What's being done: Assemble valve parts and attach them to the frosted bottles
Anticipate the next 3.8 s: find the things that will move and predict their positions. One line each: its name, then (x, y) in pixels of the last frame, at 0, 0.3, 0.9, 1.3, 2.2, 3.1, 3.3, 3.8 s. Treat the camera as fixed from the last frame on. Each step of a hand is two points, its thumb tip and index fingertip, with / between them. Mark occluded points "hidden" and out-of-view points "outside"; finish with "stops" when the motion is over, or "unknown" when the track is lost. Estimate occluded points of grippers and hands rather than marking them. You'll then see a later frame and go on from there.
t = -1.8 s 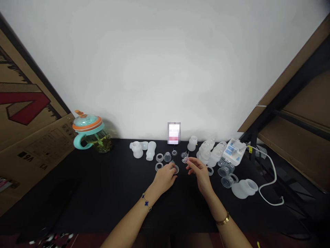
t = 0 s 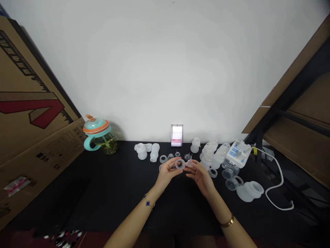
clear valve insert with stem: (189, 163) (188, 164) (189, 162) (190, 162) (182, 168) stops
frosted plastic collar ring: (180, 164) (178, 163) (176, 160) (175, 159) (177, 162) (182, 168) stops
left hand: (183, 171)/(181, 158) (181, 169)/(178, 159) (178, 164)/(175, 159) (174, 159)/(177, 162) (180, 166)/(176, 157) (183, 173)/(182, 164) stops
right hand: (192, 163)/(190, 161) (191, 164)/(190, 161) (192, 162)/(190, 160) (195, 158)/(191, 163) (184, 169)/(182, 162) (190, 162)/(183, 162) (189, 161)/(183, 162) (186, 166)/(183, 163)

